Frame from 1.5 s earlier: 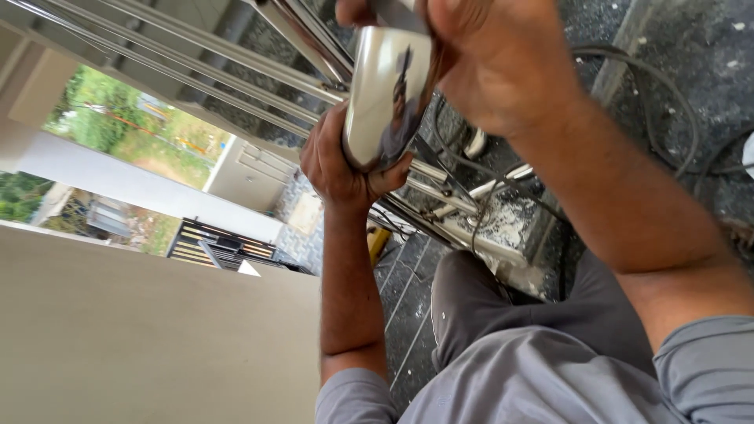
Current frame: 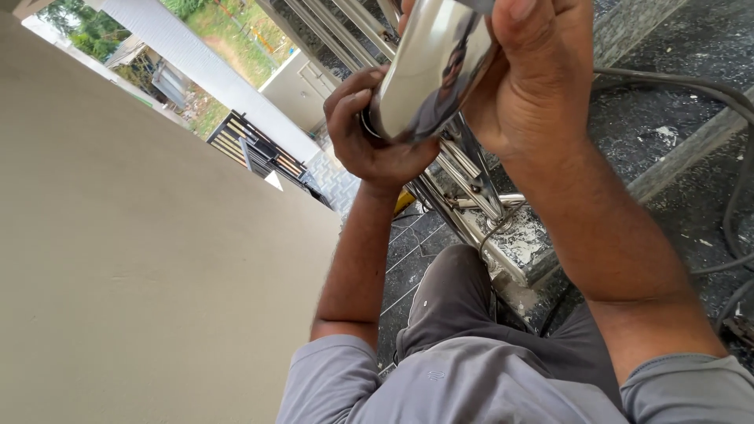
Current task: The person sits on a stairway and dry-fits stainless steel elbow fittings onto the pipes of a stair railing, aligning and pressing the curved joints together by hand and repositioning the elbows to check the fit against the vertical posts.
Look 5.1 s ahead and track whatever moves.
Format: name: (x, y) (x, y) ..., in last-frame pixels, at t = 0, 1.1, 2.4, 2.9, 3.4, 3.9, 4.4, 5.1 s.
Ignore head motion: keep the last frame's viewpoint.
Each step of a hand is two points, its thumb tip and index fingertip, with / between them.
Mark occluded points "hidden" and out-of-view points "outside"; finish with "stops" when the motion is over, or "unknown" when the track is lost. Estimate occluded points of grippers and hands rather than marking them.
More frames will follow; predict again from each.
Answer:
stainless steel elbow fitting: (426, 73) (390, 105) (394, 109) (398, 101) (501, 55) (581, 250) (585, 326) (600, 303)
stainless steel elbow fitting: hidden outside outside outside (617, 81) (713, 182) (663, 293) (685, 264)
left hand: (439, 124)/(365, 91) (425, 128)/(357, 96) (422, 130)/(361, 102) (426, 127)/(361, 99) (528, 62)/(459, 5) (526, 196)/(519, 183) (555, 305)/(557, 294) (552, 287)/(566, 292)
right hand: (527, 28)/(472, 11) outside (596, 6)/outside outside (627, 63)/(552, 48) outside/(661, 177) (678, 304)/(640, 284) (692, 279)/(678, 248)

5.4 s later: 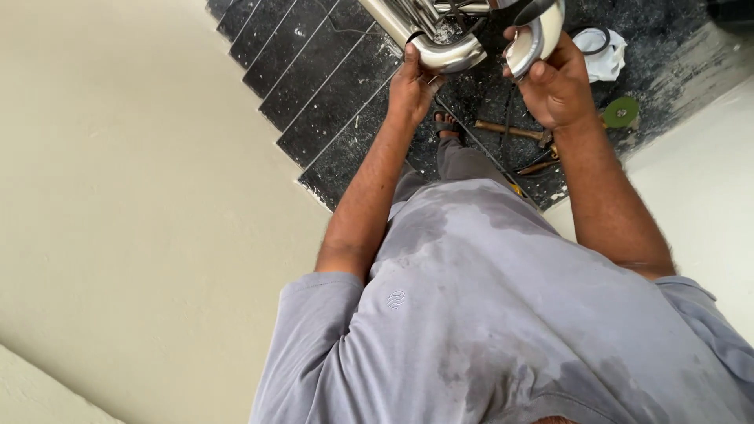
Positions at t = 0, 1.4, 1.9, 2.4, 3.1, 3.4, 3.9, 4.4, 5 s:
stainless steel elbow fitting: (536, 38) (515, 22) (515, 29) (496, 15) (491, 22) (490, 22) (501, 26) (493, 28) (493, 36)
right hand: (536, 65)/(528, 27) (522, 49)/outside (525, 59)/outside (507, 37)/(506, 5) (494, 41)/outside (490, 43)/outside (510, 42)/outside (507, 36)/(495, 6) (511, 37)/(496, 12)

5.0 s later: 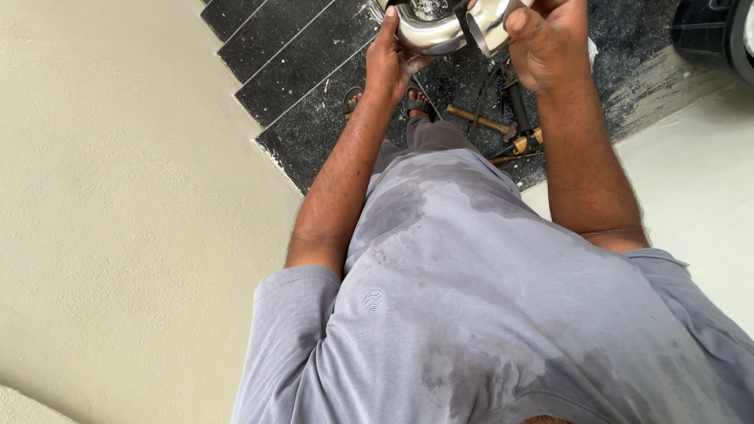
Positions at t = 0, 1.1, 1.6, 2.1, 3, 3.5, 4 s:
stainless steel elbow fitting: (430, 37) (427, 10) (429, 22) (435, 35) (430, 46) (427, 47) (434, 47)
stainless steel elbow fitting: (496, 21) hidden hidden hidden outside outside outside
left hand: (390, 18)/(408, 23) (383, 4)/(398, 6) (385, 11)/(400, 15) (386, 19)/(407, 25) (387, 27)/(411, 32) (386, 27)/(408, 33) (393, 28)/(417, 33)
right hand: (515, 26)/outside (639, 289)/(696, 250) (676, 313)/(705, 288) unknown

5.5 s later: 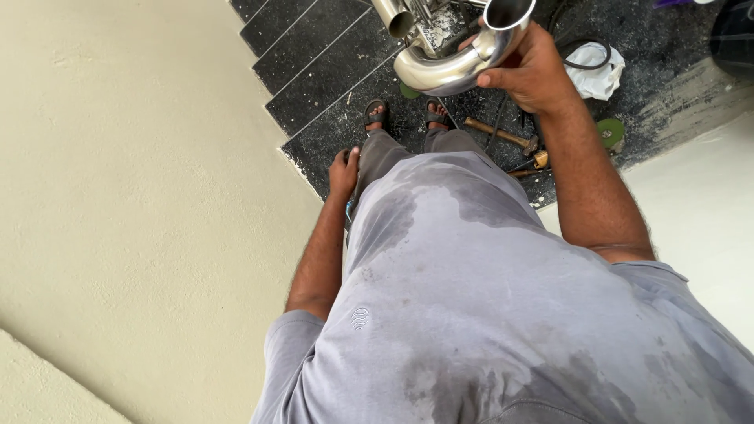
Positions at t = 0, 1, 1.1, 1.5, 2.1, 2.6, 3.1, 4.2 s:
stainless steel elbow fitting: (502, 31) (498, 33) (497, 34) (496, 38) (481, 49) (484, 40) (483, 40) (478, 33)
left hand: (353, 147)/(348, 149) (385, 134)/(355, 112) (403, 114)/(370, 86) (407, 80)/(425, 78) (420, 79)/(429, 73) (422, 78)/(432, 75) (420, 77)/(432, 73) (414, 71)/(431, 65)
right hand: (475, 78)/(479, 25) (473, 81)/(478, 28) (472, 81)/(476, 30) (471, 87)/(475, 34) (464, 94)/(456, 54) (463, 83)/(460, 45) (464, 86)/(460, 44) (456, 83)/(457, 25)

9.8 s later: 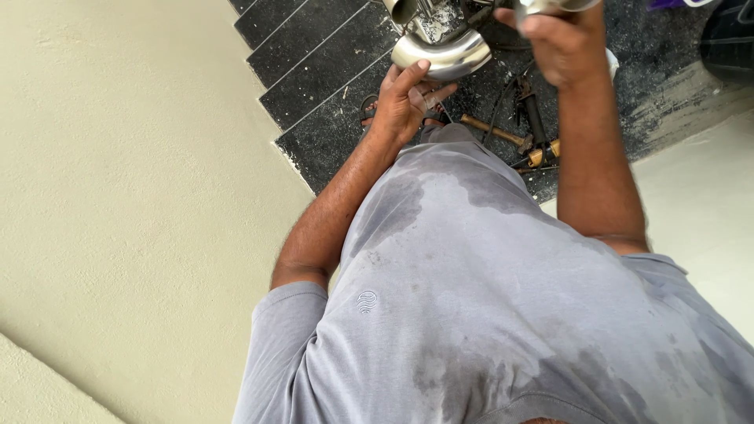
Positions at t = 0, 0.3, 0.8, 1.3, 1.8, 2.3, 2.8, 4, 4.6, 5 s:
stainless steel elbow fitting: (441, 59) (440, 67) (442, 108) (367, 77) (376, 86) (405, 51) (446, 35) (459, 31) (454, 32) (448, 26)
stainless steel elbow fitting: (551, 7) (521, 50) (532, 29) (549, 40) (538, 11) outside outside (510, 7) outside outside
left hand: (423, 64)/(422, 52) (425, 70)/(425, 54) (428, 82)/(425, 71) (333, 31)/(359, 30) (363, 66)/(374, 66) (389, 49)/(386, 20) (389, 33)/(410, 13) (408, 26)/(423, 17) (389, 22)/(416, 16) (363, 36)/(393, 30)
right hand: (518, 24)/outside (494, 72)/(494, 44) (519, 58)/(529, 7) (597, 15)/outside (563, 17)/outside (598, 2)/outside (547, 39)/(528, 23) (508, 49)/(480, 15) (493, 65)/(481, 49) (501, 57)/(496, 46)

